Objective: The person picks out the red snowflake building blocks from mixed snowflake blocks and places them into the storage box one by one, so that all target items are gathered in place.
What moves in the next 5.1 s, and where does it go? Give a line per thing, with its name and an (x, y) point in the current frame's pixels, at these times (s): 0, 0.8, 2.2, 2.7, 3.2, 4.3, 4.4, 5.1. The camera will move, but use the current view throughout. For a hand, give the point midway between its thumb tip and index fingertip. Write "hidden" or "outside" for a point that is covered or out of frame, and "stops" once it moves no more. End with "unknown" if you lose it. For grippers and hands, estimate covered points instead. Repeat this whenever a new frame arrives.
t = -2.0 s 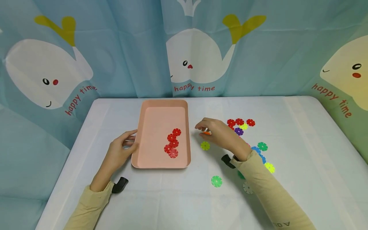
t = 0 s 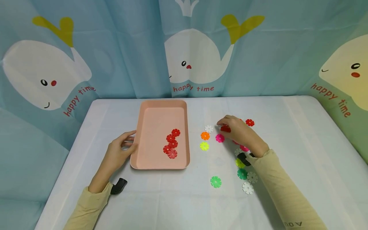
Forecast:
red snowflake block: (224, 129) (224, 129) (226, 129) (220, 128) (213, 128) (199, 129) (198, 129) (188, 126)
right hand: (226, 130) (228, 130) (231, 132) (225, 130) (219, 129) (205, 129) (204, 129) (194, 127)

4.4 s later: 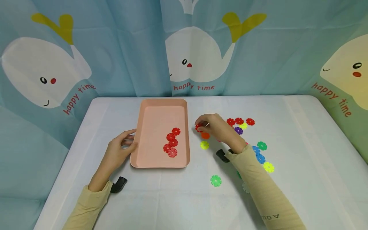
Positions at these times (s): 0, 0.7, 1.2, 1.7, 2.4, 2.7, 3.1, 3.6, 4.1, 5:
red snowflake block: (198, 128) (189, 125) (182, 124) (178, 124) (174, 125) (172, 126) (171, 126) (169, 127) stops
right hand: (204, 128) (194, 126) (188, 125) (185, 126) (181, 126) (178, 127) (177, 127) (176, 126) (177, 126) (181, 125)

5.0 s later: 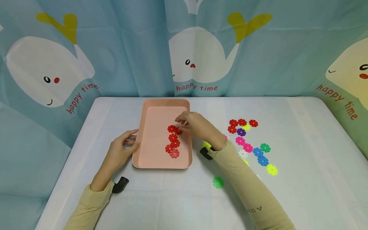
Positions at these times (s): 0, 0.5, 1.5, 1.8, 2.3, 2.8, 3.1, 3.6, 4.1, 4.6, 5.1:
right hand: (184, 126) (190, 126) (210, 118) (216, 118) (225, 120) (231, 121) (233, 121) (236, 122) stops

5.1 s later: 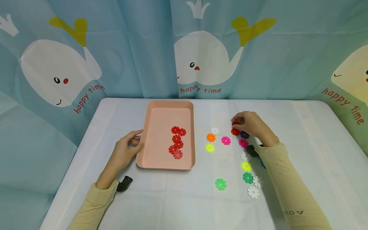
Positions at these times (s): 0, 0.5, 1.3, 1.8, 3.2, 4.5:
red snowflake block: (236, 124) (235, 123) (235, 122) (228, 123) (209, 127) (194, 124)
right hand: (239, 125) (241, 121) (241, 120) (233, 121) (215, 126) (200, 123)

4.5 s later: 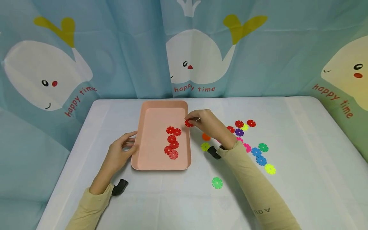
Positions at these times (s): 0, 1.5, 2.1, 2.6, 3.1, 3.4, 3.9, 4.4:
red snowflake block: (189, 123) (176, 124) stops
right hand: (194, 122) (181, 123) (179, 125) (179, 124) (178, 124) (178, 125) (183, 125) (190, 125)

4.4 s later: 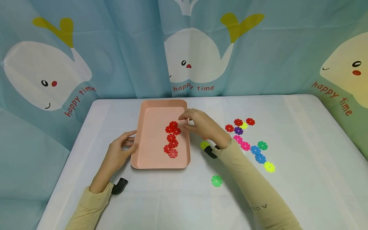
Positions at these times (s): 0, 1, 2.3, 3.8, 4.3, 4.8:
right hand: (189, 124) (205, 126) (222, 127) (233, 128) stops

